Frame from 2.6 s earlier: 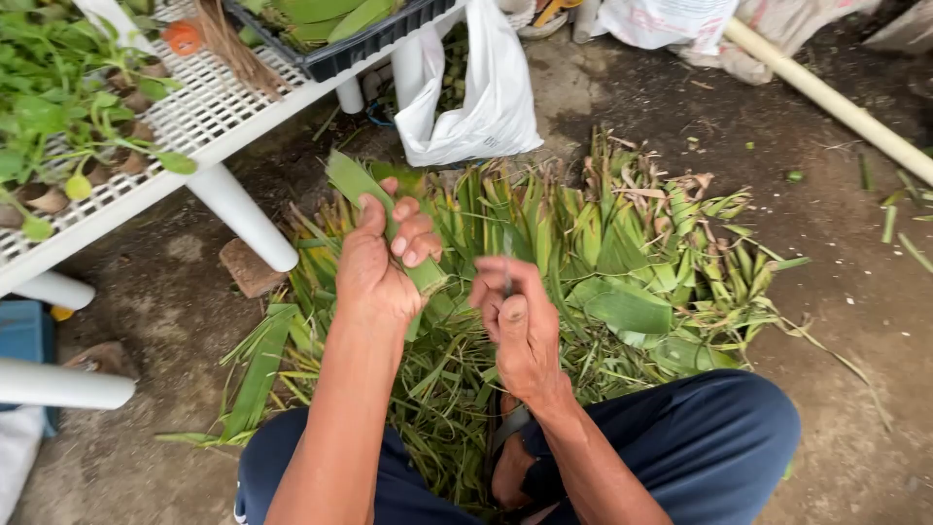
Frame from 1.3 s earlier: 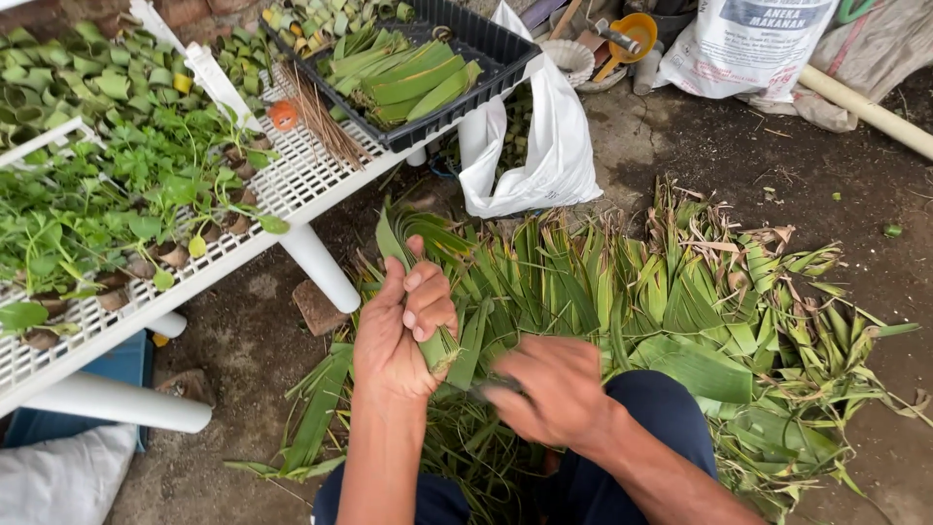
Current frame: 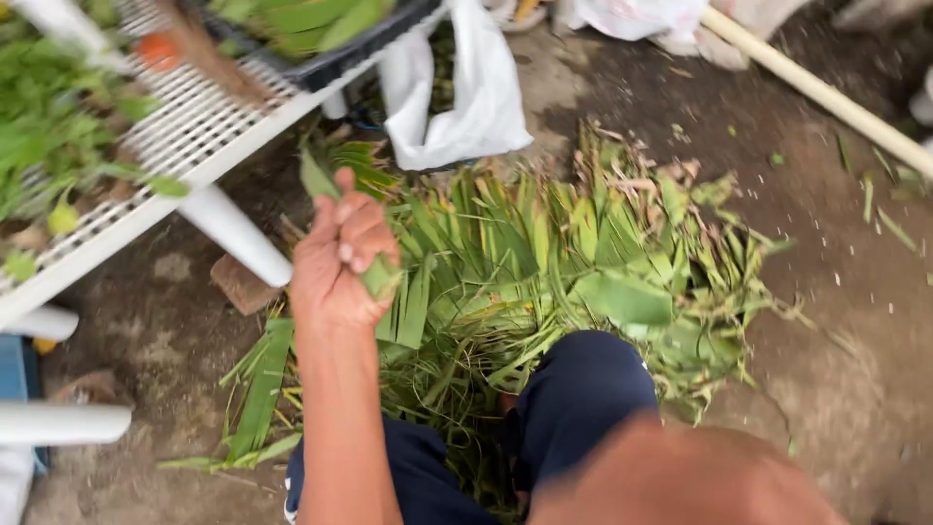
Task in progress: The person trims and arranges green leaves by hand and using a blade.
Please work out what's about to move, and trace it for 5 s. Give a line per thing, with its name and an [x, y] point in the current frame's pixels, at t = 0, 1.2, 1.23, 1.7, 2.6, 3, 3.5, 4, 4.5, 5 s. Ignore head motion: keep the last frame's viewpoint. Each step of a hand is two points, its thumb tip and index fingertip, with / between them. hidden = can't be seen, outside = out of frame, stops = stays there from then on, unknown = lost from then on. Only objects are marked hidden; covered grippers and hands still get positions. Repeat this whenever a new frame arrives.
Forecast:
bundle of green leaf strips: [347, 230] [356, 221] [355, 222] [345, 224] [461, 193] [347, 200] [343, 191] [412, 220] [385, 232] [382, 233]
small knife with black handle: hidden [437, 296] [422, 285] [427, 292] [517, 164] [483, 247] [495, 253] [528, 345] [466, 323] [460, 333]
left hand: [322, 203]/[340, 183] [335, 197]/[347, 179] [334, 197]/[345, 180] [327, 199]/[347, 183] [443, 241]/[452, 219] [341, 184]/[371, 169] [318, 169]/[343, 138] [389, 196]/[406, 175] [361, 197]/[377, 176] [366, 197]/[383, 180]

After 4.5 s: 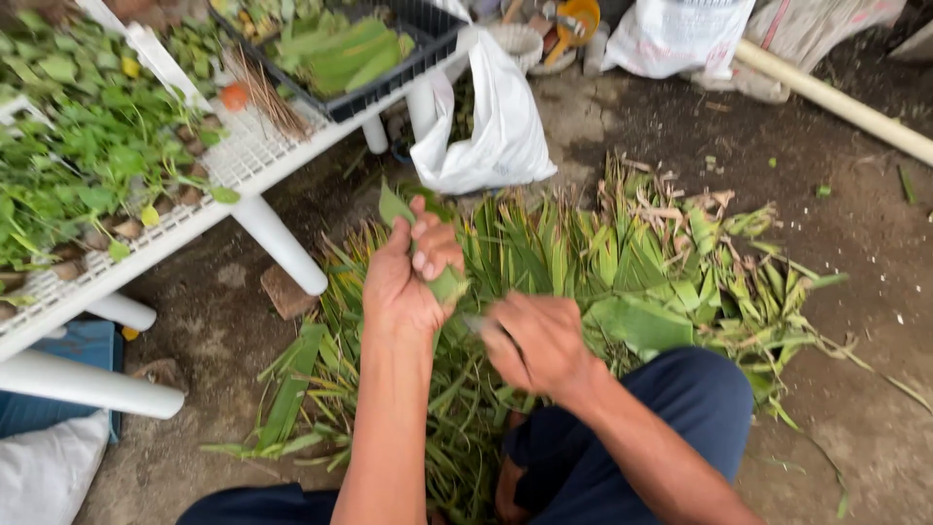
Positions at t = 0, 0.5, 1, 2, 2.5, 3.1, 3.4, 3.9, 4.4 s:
bundle of green leaf strips: [423, 248] [420, 249] [425, 261] [482, 230] [500, 187] [534, 146] [559, 127] [561, 113] [540, 121]
small knife with black handle: [488, 327] [481, 335] [487, 341] [503, 263] [528, 209] [564, 172] [587, 152] [589, 132] [571, 132]
left hand: [403, 218]/[417, 199] [408, 218]/[421, 202] [408, 222]/[421, 207] [473, 259]/[474, 240] [478, 190]/[502, 198] [516, 189]/[536, 169] [522, 142]/[558, 150] [543, 148]/[571, 138] [472, 95]/[564, 129]
right hand: [483, 322]/[484, 323] [480, 332]/[487, 335] [482, 341]/[479, 331] [510, 256]/[477, 236] [538, 208]/[507, 180] [577, 167]/[548, 139] [601, 150]/[573, 119] [599, 141]/[570, 106] [585, 132]/[558, 112]

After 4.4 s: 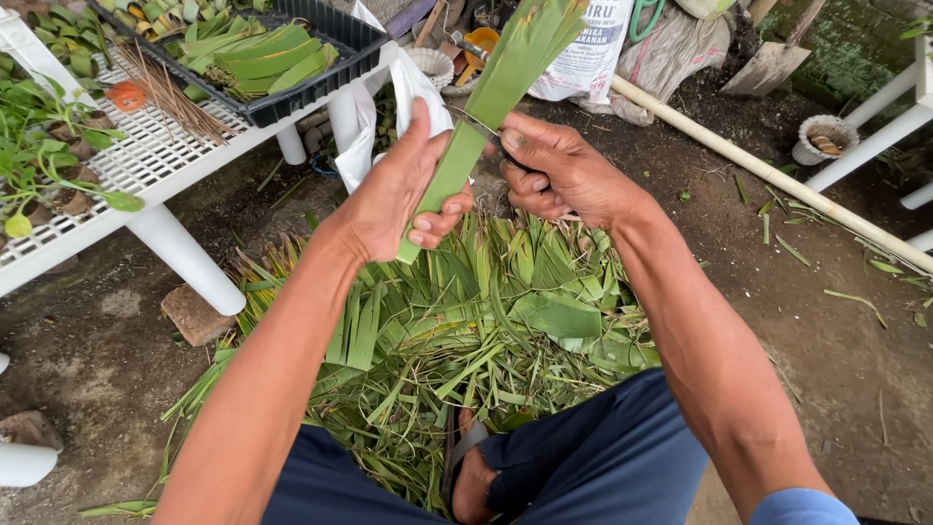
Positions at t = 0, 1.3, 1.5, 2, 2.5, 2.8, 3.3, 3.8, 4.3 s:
bundle of green leaf strips: [475, 128] [468, 125] [431, 142] [403, 149] [422, 142] [427, 135] [420, 137] [416, 142] [408, 144]
small knife with black handle: [500, 140] [489, 129] [456, 143] [423, 158] [437, 148] [443, 151] [444, 160] [440, 162] [424, 161]
left hand: [415, 102]/[494, 137] [375, 95]/[488, 131] [370, 121]/[461, 166] [373, 154]/[424, 183] [361, 126]/[440, 181] [398, 143]/[442, 175] [411, 178]/[435, 176] [409, 176]/[433, 176] [369, 139]/[428, 187]
right hand: [512, 140]/[488, 122] [499, 135]/[483, 154] [470, 147]/[439, 145] [442, 162]/[410, 146] [454, 157]/[449, 167] [458, 158]/[423, 138] [456, 158]/[421, 132] [454, 160]/[419, 136] [443, 167]/[408, 141]

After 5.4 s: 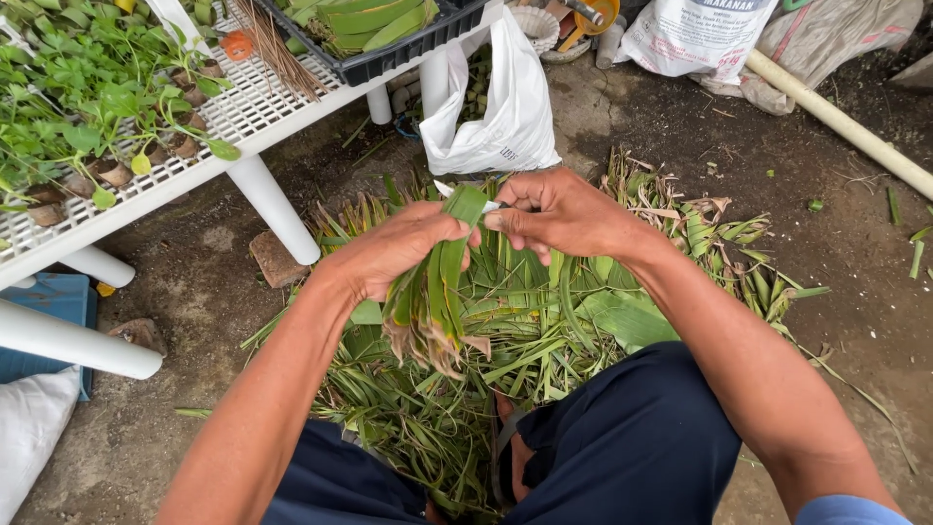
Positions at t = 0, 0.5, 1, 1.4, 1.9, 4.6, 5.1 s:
bundle of green leaf strips: [442, 262] [439, 296] [425, 344] [379, 245] [437, 241] [606, 185] [614, 198]
small knife with black handle: [493, 207] [498, 225] [508, 266] [548, 188] [460, 225] [605, 248] [614, 261]
left hand: [476, 231]/[470, 221] [471, 267]/[464, 247] [443, 338]/[453, 354] [376, 215]/[390, 235] [433, 203]/[448, 228] unknown
right hand: [496, 224]/[496, 235] [500, 244]/[497, 255] [538, 260]/[529, 265] [515, 237]/[525, 191] [452, 282]/[435, 224] [612, 184]/[616, 183] [620, 185]/[649, 205]

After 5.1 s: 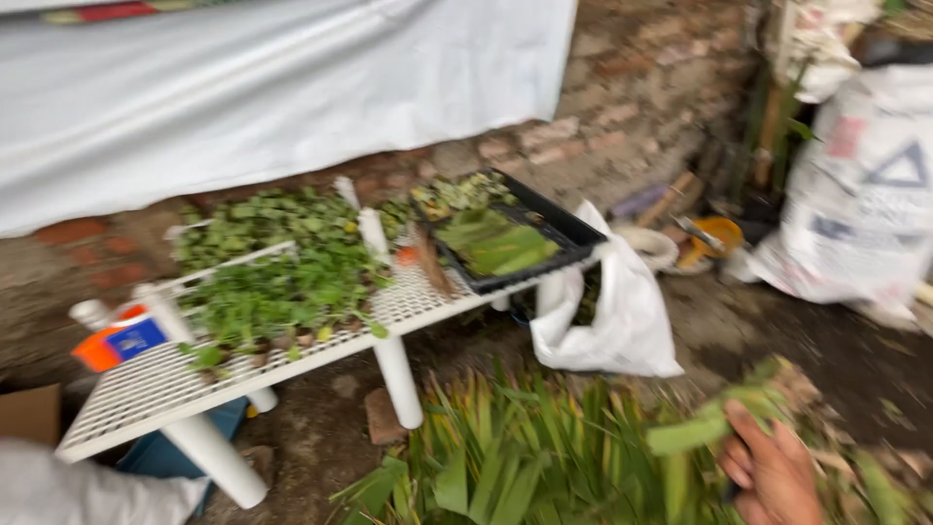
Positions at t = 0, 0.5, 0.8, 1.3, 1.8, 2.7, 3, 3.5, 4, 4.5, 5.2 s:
bundle of green leaf strips: [725, 416] [718, 427] [649, 440] [558, 375] [568, 353] [584, 352] [581, 362] [621, 384] [627, 384] [611, 374] [611, 391]
small knife with black handle: [730, 489] [746, 497] [689, 478] [652, 421] [631, 399] [676, 404] [674, 413] [669, 486] [654, 449] [713, 462] [708, 492]
right hand: [730, 403]/[767, 431] [721, 413]/[727, 420] [639, 451]/[636, 431] [624, 413]/[612, 409] [595, 409]/[593, 405] [640, 404]/[634, 399] [683, 415]/[646, 405] [700, 482]/[640, 498] [686, 460]/[634, 477] [730, 465]/[694, 437] [710, 475]/[689, 451]

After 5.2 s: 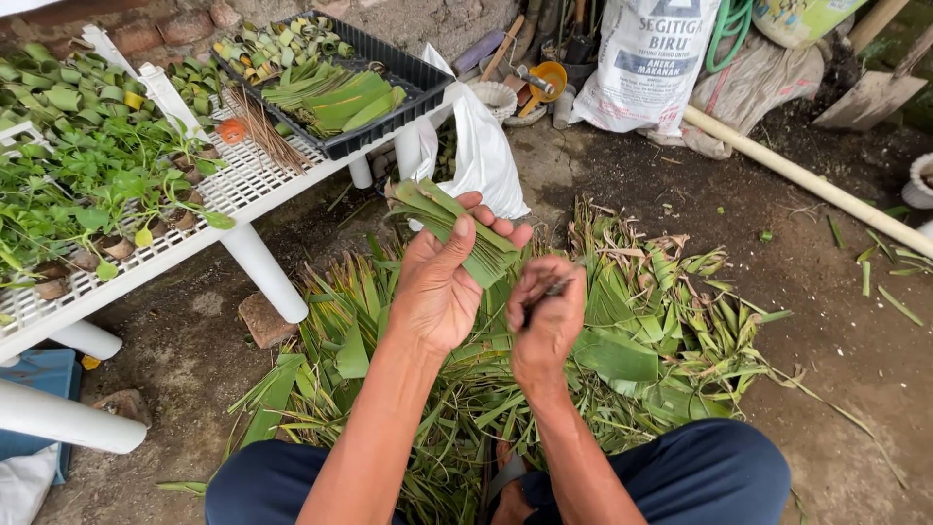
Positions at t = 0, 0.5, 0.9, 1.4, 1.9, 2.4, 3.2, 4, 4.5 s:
bundle of green leaf strips: [452, 229] [450, 227] [432, 220] [424, 223] [417, 244] [433, 233] [455, 249] [452, 254] [444, 252]
small knife with black handle: [542, 296] [500, 279] [531, 256] [522, 264] [517, 273] [533, 279] [501, 291] [511, 313] [520, 313]
left hand: [473, 220]/[481, 196] [461, 222]/[473, 202] [468, 230]/[466, 198] [447, 219]/[461, 205] [419, 226]/[429, 204] [455, 239]/[443, 197] [450, 237]/[460, 207] [453, 246]/[462, 213] [457, 251]/[456, 214]
right hand: [542, 281]/[526, 268] [517, 283]/[493, 285] [517, 252]/[490, 262] [490, 259]/[482, 268] [477, 269]/[471, 275] [524, 272]/[495, 272] [511, 308]/[481, 308] [522, 316]/[491, 307] [537, 313]/[495, 305]

